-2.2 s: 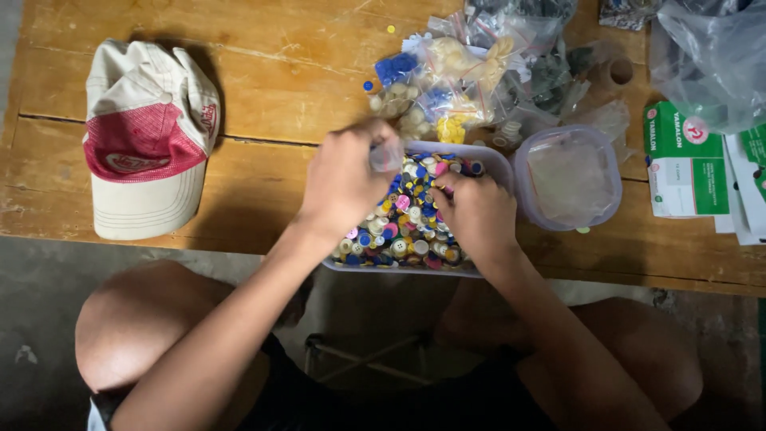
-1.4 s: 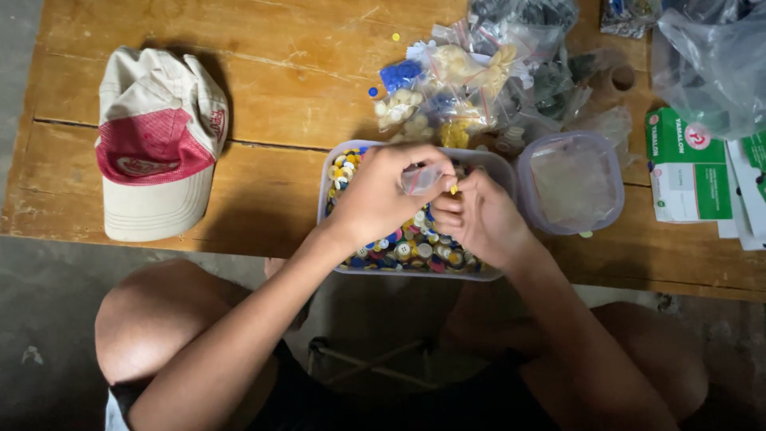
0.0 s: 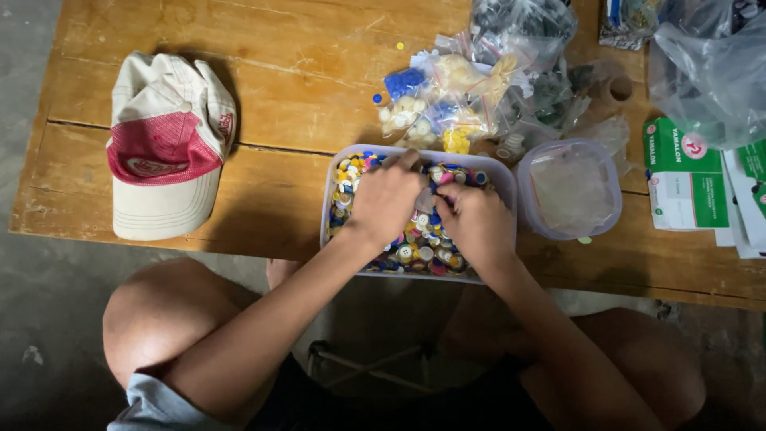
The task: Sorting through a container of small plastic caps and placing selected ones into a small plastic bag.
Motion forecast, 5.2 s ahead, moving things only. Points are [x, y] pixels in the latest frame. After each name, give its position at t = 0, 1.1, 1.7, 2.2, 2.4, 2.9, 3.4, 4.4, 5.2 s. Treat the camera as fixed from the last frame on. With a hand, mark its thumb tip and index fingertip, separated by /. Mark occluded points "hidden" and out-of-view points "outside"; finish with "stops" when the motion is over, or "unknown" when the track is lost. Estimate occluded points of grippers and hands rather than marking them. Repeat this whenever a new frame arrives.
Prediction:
small clear plastic bag: [424, 200] [409, 177] [414, 196] [418, 200] [413, 185] [407, 175] [400, 165] [412, 194] [409, 184]
left hand: [408, 193]/[419, 194] [400, 192]/[407, 179] [395, 187]/[401, 186] [399, 195]/[402, 189] [408, 192]/[414, 188] [426, 183]/[428, 181] [427, 168]/[430, 158] [390, 190]/[399, 186] [391, 193]/[398, 186]
right hand: [438, 202]/[439, 195] [433, 204]/[431, 197] [430, 199]/[432, 192] [431, 198]/[431, 190] [430, 201]/[431, 192] [433, 187]/[429, 183] [446, 197]/[433, 178] [463, 169]/[440, 157] [432, 218]/[428, 210]

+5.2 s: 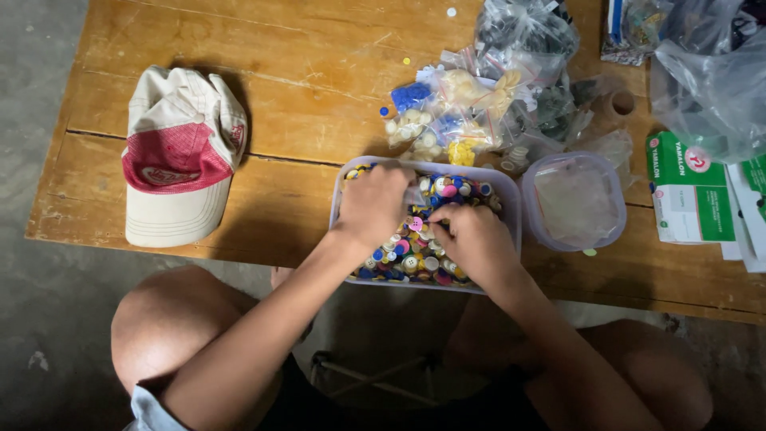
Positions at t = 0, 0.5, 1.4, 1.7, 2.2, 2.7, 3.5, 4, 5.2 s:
small clear plastic bag: [414, 195] [417, 202] [435, 216] [441, 221] [418, 187] [438, 215] [422, 186] [413, 173] [418, 202]
left hand: [397, 204]/[403, 197] [413, 210]/[420, 205] [427, 227]/[431, 233] [432, 231]/[441, 226] [439, 186]/[446, 180] [427, 210]/[452, 205] [440, 184]/[458, 171] [427, 173]/[445, 162] [408, 215]/[405, 205]
right hand: [436, 230]/[432, 222] [450, 210]/[447, 208] [453, 221]/[450, 221] [459, 196]/[456, 191] [454, 193]/[448, 188] [450, 189]/[440, 198] [453, 186]/[445, 187] [462, 187]/[451, 189] [497, 164]/[468, 161]

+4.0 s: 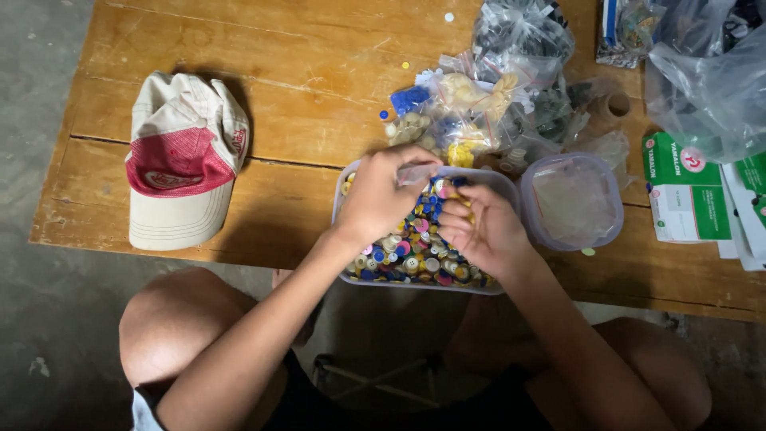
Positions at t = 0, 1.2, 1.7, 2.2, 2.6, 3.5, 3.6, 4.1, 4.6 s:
small clear plastic bag: [414, 175] [419, 204] [418, 209] [416, 202] [414, 195] [424, 192] [425, 191] [410, 183] [418, 203]
handful of small yellow caps: [468, 211] hidden hidden hidden hidden hidden hidden [486, 214] [483, 212]
left hand: [428, 175]/[445, 164] [409, 217]/[406, 207] [411, 218]/[409, 204] [407, 210]/[409, 207] [419, 201]/[429, 197] [436, 190]/[455, 184] [437, 191]/[452, 184] [424, 190]/[435, 174] [406, 209]/[411, 204]
right hand: [462, 188]/[452, 191] [497, 165]/[468, 163] [497, 162]/[471, 158] [438, 210]/[439, 196] [448, 218]/[445, 208] [466, 177]/[454, 203] [464, 177]/[459, 206] [488, 182]/[474, 187] [475, 192]/[447, 165]

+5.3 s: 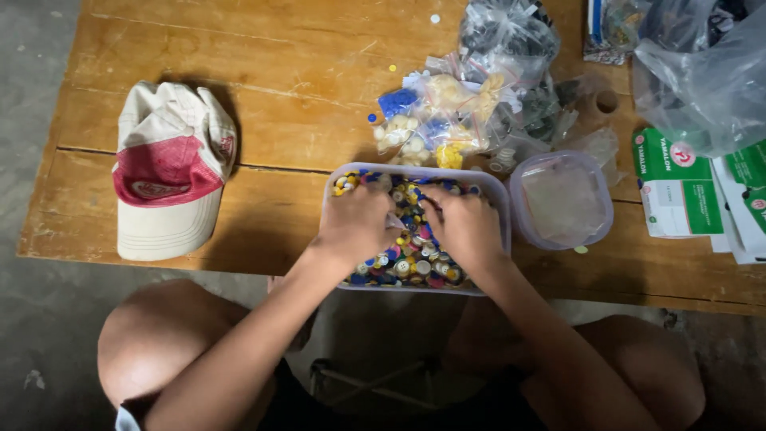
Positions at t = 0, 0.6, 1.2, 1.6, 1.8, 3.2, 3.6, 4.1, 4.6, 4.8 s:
small clear plastic bag: [394, 221] [409, 209] [399, 202] [392, 191] [395, 189] [391, 183] [409, 194] [423, 213] stops
left hand: [394, 230]/[387, 219] [388, 206]/[400, 203] [409, 208]/[418, 200] [415, 194]/[420, 189] [414, 190]/[423, 182] [424, 176]/[429, 165] [432, 191]/[445, 182] [432, 213]/[451, 205] [429, 217]/[443, 201] [430, 221]/[442, 207]
right hand: [426, 204]/[424, 193] [421, 204]/[421, 198] [423, 208]/[419, 206] [427, 203]/[427, 199] [428, 201]/[428, 200] [440, 191]/[448, 188] [446, 181]/[433, 187] [444, 178]/[441, 193] [442, 188]/[431, 198] [440, 189]/[429, 195]

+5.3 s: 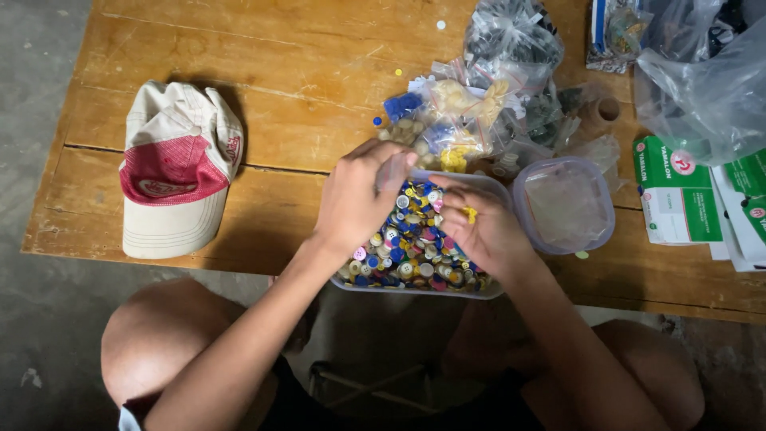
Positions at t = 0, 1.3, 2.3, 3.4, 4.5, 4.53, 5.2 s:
small clear plastic bag: [391, 171] [402, 198] [398, 195] [402, 178] [428, 235] [429, 235] [411, 193]
handful of small yellow caps: [470, 215] [457, 216] hidden [454, 214] [463, 213] [462, 212] [480, 201]
left hand: [408, 161]/[414, 163] [414, 207]/[415, 204] [405, 210]/[398, 201] [433, 173]/[434, 173] [446, 201]/[451, 199] [445, 201]/[450, 201] [445, 202]/[426, 185]
right hand: [456, 192]/[432, 180] [425, 214]/[429, 210] [430, 211]/[437, 211] [442, 181]/[430, 189] [460, 187]/[432, 153] [461, 187]/[433, 154] [493, 156]/[476, 206]

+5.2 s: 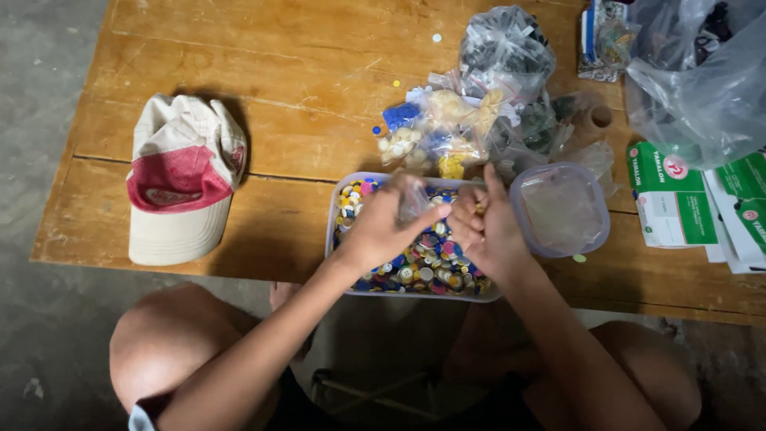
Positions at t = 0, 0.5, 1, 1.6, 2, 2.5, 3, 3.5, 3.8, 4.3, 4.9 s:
small clear plastic bag: [413, 200] [441, 219] [432, 199] [429, 202] [434, 205] [438, 209] [447, 223] [455, 219] stops
handful of small yellow caps: [480, 207] [487, 200] [482, 203] [479, 209] [486, 211] [490, 220] [511, 198] [492, 196] [485, 199] [486, 205] [489, 195]
left hand: [446, 208]/[427, 192] [469, 247]/[454, 193] [446, 219]/[446, 172] [444, 218]/[442, 186] [444, 225]/[448, 184] [454, 223]/[453, 239] [475, 237]/[470, 222] [487, 242]/[467, 220] [482, 234]/[459, 217] [474, 235]/[459, 212] [478, 232]/[463, 204]
right hand: [492, 164]/[476, 212] [514, 158]/[491, 177] [443, 186]/[449, 212] [441, 200]/[434, 210] [444, 200]/[452, 230] [442, 220]/[474, 243] [535, 152]/[502, 176] [523, 152]/[478, 173] [511, 157]/[461, 169] [502, 168]/[519, 115] [513, 174]/[517, 115]

